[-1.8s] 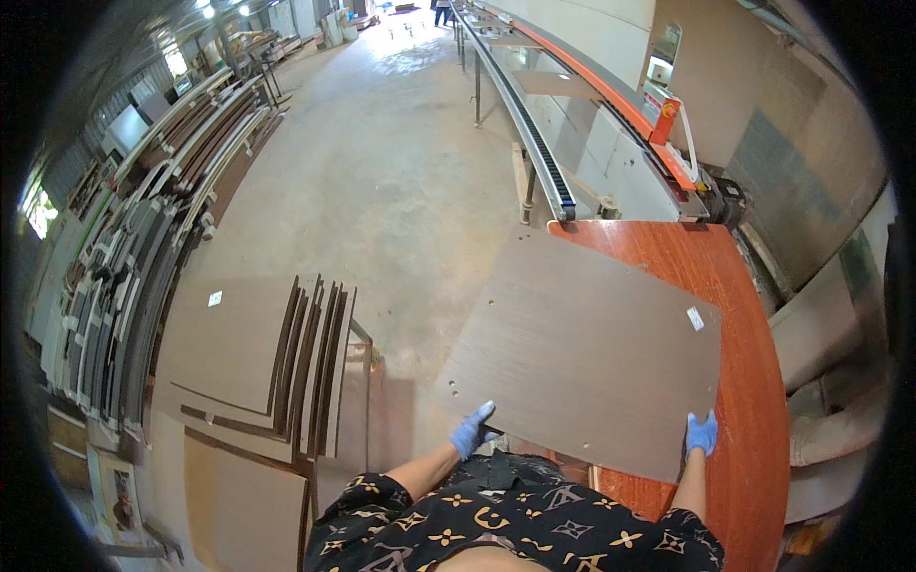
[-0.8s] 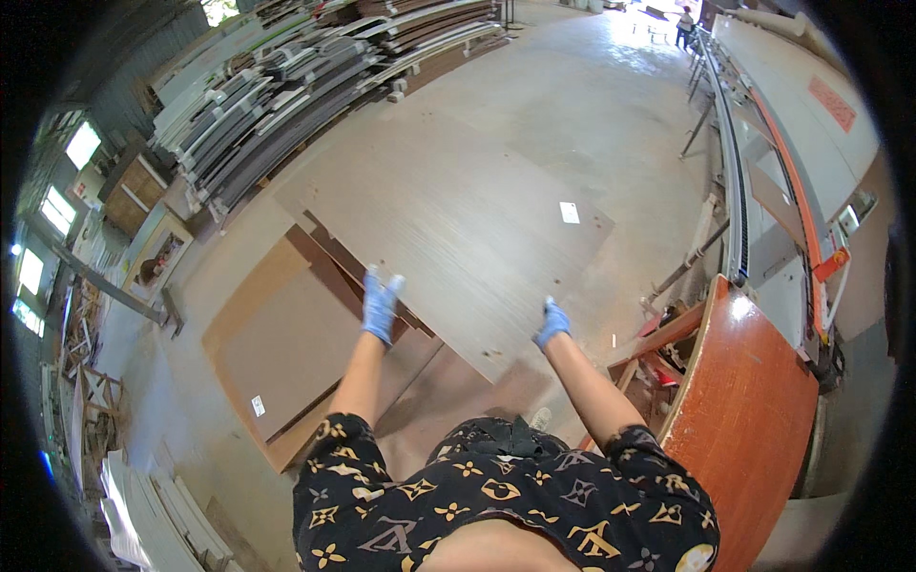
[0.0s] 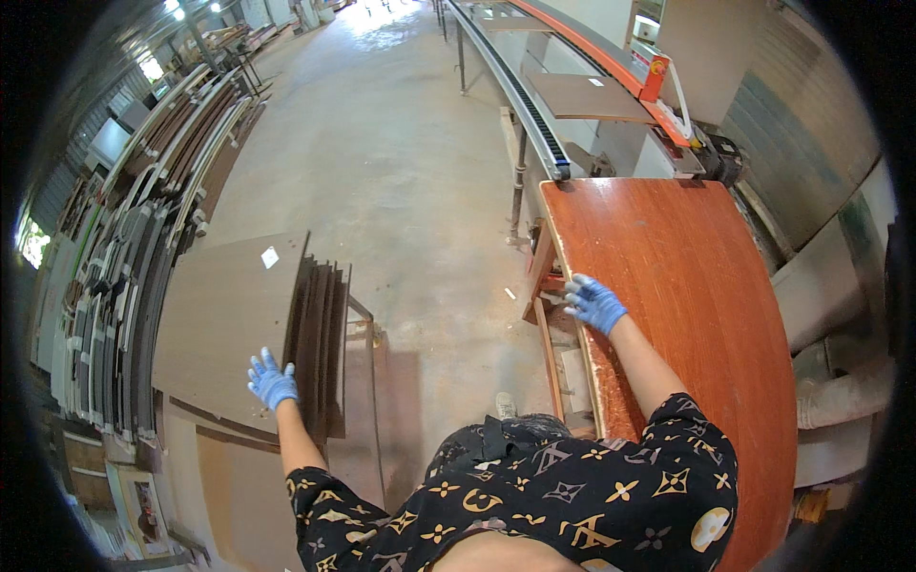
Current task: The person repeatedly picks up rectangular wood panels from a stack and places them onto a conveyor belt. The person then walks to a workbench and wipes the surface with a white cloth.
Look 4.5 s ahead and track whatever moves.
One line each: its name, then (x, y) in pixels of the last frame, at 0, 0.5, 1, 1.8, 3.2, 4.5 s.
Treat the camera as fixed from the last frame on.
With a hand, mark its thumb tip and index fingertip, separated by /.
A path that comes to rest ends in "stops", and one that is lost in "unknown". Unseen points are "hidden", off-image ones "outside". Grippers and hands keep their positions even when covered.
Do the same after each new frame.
brown wood panel: (587, 97) (587, 97) (587, 97) (649, 151) (391, 451) (270, 495)
left hand: (291, 366)/(265, 346) (430, 372)/(408, 354) (447, 408)/(428, 397) (470, 379)/(456, 367) (344, 523)/(348, 511) (328, 529)/(324, 537)
right hand: (585, 276)/(583, 281) (621, 190)/(613, 198) (606, 167)/(593, 169) (638, 243)/(638, 256) (461, 318)/(464, 326) (409, 387)/(410, 393)

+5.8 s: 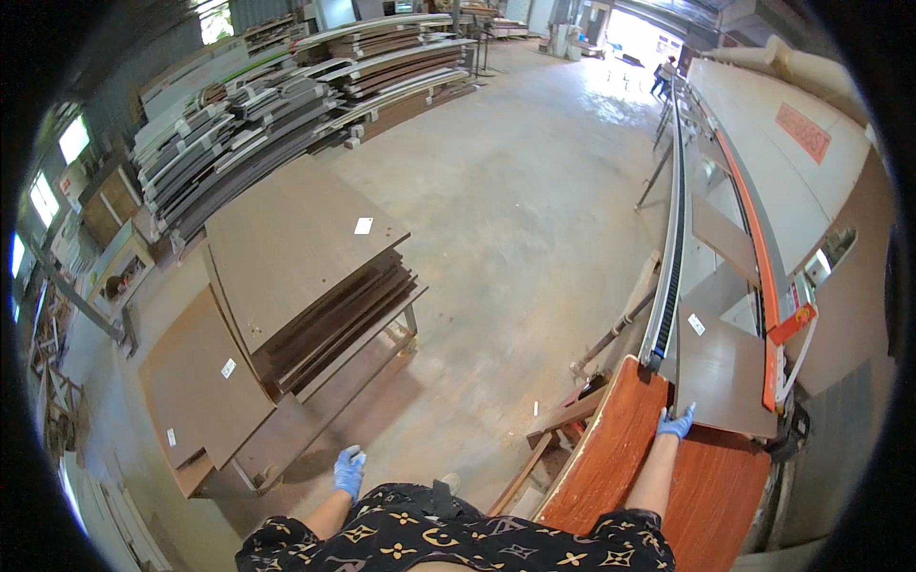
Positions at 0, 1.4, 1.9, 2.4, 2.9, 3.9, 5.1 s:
brown wood panel: (723, 372) (365, 494) (255, 459) (200, 387) stops
brown wood panel: (723, 236) (723, 236) (723, 236) (723, 236) (723, 236) (643, 497) (336, 468)
left hand: (363, 458)/(357, 450) (286, 473)/(303, 472) (256, 510)/(258, 498) (236, 469)/(233, 460) (347, 464)/(351, 458) (456, 466)/(459, 458) (232, 473)/(250, 466)
right hand: (692, 400)/(682, 400) (534, 483)/(528, 479) (330, 471)/(345, 474) (361, 463)/(360, 462) (656, 411)/(642, 407) (641, 533)/(641, 531) (471, 463)/(469, 463)

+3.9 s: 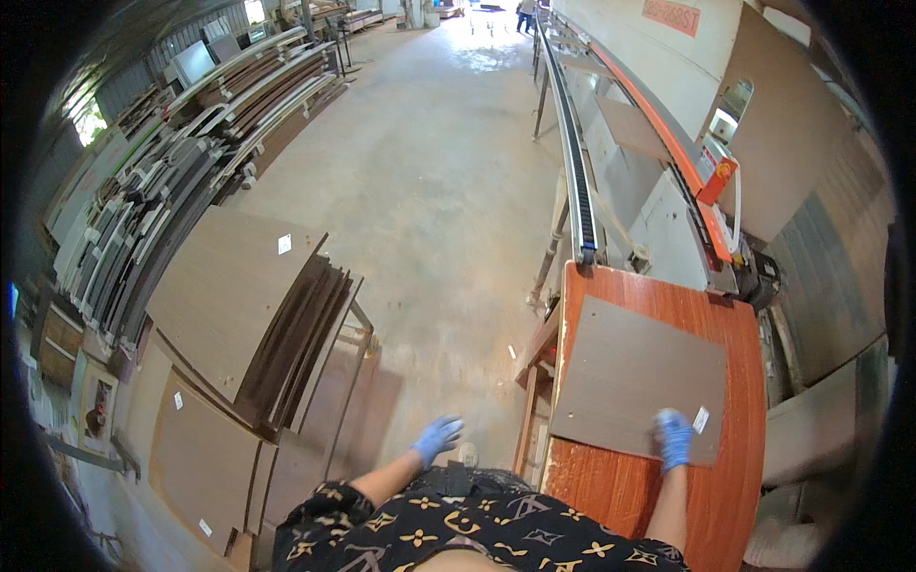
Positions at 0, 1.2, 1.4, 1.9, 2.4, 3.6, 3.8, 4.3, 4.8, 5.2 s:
brown wood panel: (641, 379) (347, 481) (310, 494) (234, 468) (206, 449) (206, 449) (206, 449) (206, 449) (206, 449) hidden
brown wood panel: (633, 129) (633, 129) (633, 129) (633, 129) (633, 129) (579, 408) (553, 436) (398, 471) (246, 536) (234, 538)
left hand: (458, 425)/(459, 417) (268, 527)/(280, 512) (270, 548)/(279, 530) (237, 526)/(232, 526) (333, 485)/(341, 480) (475, 438)/(479, 433) (502, 435)/(509, 435) (342, 475)/(352, 468) outside outside
right hand: (659, 416)/(658, 415) (468, 413)/(469, 416) (391, 443)/(400, 451) (310, 509)/(309, 502) (541, 372)/(534, 379) (631, 439)/(644, 430) (637, 460)/(659, 454) (544, 430)/(525, 422) (260, 463)/(261, 459) (257, 501)/(259, 498)

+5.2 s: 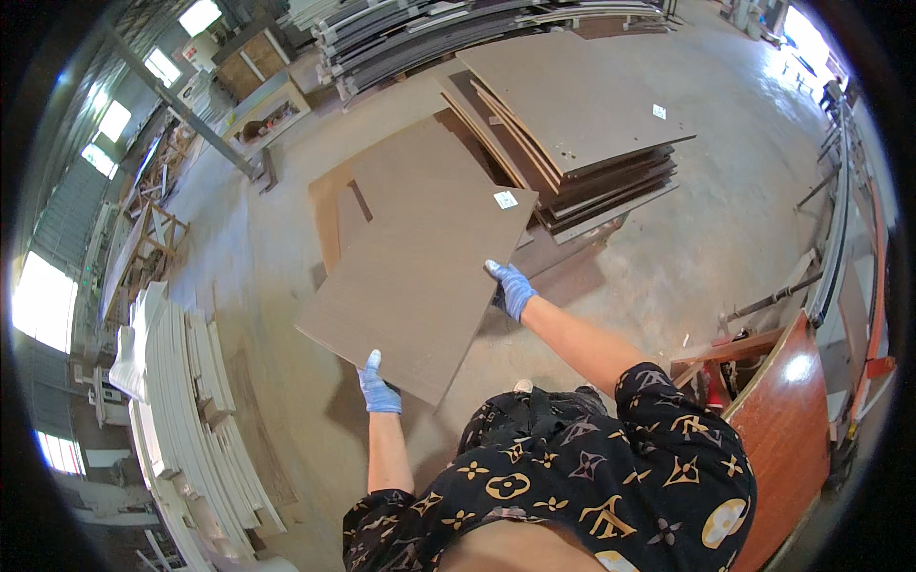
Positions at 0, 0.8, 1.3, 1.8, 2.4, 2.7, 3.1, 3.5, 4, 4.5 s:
brown wood panel: (415, 279) (417, 193) (417, 193) (417, 193) (417, 193) (417, 193) (417, 193) (417, 193) (417, 193) hidden
brown wood panel: (854, 307) (854, 307) (854, 307) (866, 340) (858, 362) (814, 391) (775, 409) (729, 333) (545, 290) (443, 193)
left hand: (367, 350)/(370, 338) (473, 261)/(462, 244) (587, 330)/(591, 318) (619, 317)/(617, 307) (647, 316)/(645, 307) (714, 345)/(707, 341) (726, 355)/(720, 364) (634, 292)/(630, 300) (410, 297)/(420, 293) (403, 240)/(400, 230)
right hand: (488, 264)/(485, 264) (647, 380)/(641, 380) (771, 375)/(764, 372) (816, 348)/(807, 347) (796, 415)/(787, 417) (774, 465)/(774, 471) (737, 525)/(730, 528) (763, 415)/(754, 412) (661, 286)/(661, 291) (556, 269)/(552, 268)

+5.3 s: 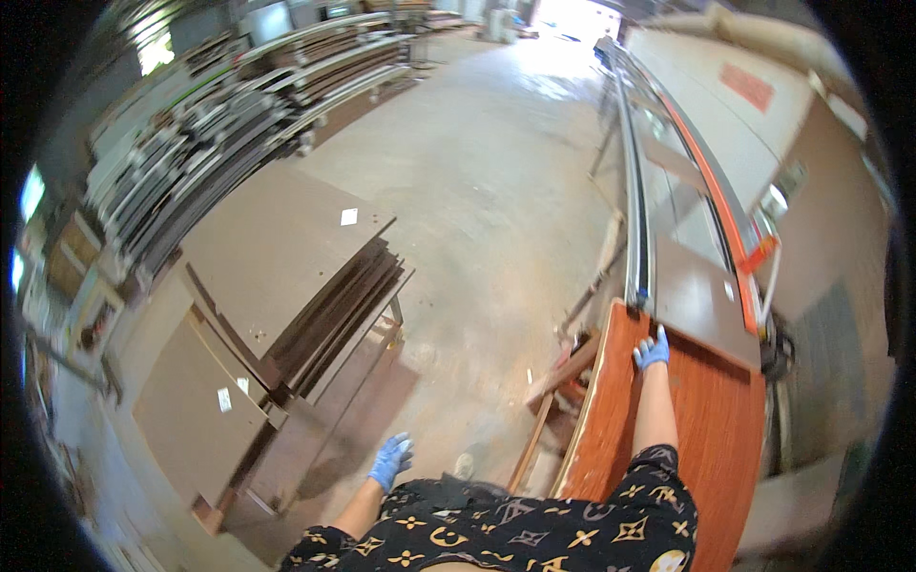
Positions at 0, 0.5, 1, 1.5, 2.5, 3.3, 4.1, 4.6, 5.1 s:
brown wood panel: (701, 297) (696, 310) (633, 447) (577, 445) (254, 458) (199, 422) stops
brown wood panel: (670, 160) (670, 160) (670, 160) (670, 160) (670, 160) (670, 160) (700, 293) (655, 411) (577, 448)
left hand: (405, 445)/(404, 438) (408, 445)/(405, 439) (525, 439)/(524, 434) (500, 423)/(498, 423) (227, 517)/(228, 501) (370, 458)/(370, 445) (419, 437)/(417, 429) (519, 425)/(515, 419) (489, 424)/(492, 430)
right hand: (656, 327)/(646, 327) (679, 358)/(669, 359) (684, 485)/(694, 486) (667, 491)/(658, 489) (325, 444)/(326, 447) (609, 374)/(600, 377) (673, 339)/(664, 340) (658, 463)/(658, 464) (672, 485)/(669, 483)

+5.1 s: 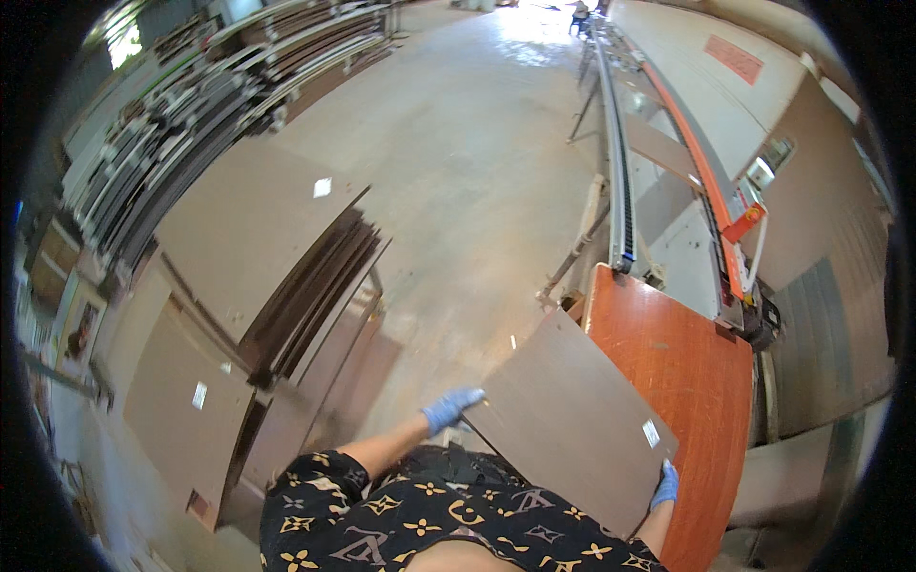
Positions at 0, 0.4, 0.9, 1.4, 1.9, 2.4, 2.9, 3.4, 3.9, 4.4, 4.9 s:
brown wood panel: (572, 422) (389, 421) (253, 430) (186, 398) (186, 398) (186, 398) (186, 398) (186, 398) (186, 398) (186, 398) hidden
brown wood panel: (658, 147) (658, 147) (658, 147) (658, 147) (658, 147) (700, 264) (707, 330) (623, 419) (379, 434) (244, 444) (175, 412)
left hand: (480, 395)/(484, 400) (291, 462)/(303, 455) (222, 490)/(223, 478) (262, 458)/(262, 446) (387, 423)/(387, 412) (397, 411)/(393, 403) (473, 391)/(473, 385) (518, 404)/(517, 409) (290, 470)/(302, 458) (232, 499)/(234, 487) (241, 461)/(228, 448)
right hand: (665, 461)/(661, 458) (539, 368)/(537, 359) (326, 405)/(337, 396) (406, 393)/(403, 391) (640, 322)/(631, 321) (655, 286)/(645, 288) (615, 404)/(605, 409) (671, 487)/(678, 494) (561, 394)/(553, 394) (353, 421)/(354, 421) (362, 422)/(359, 420)

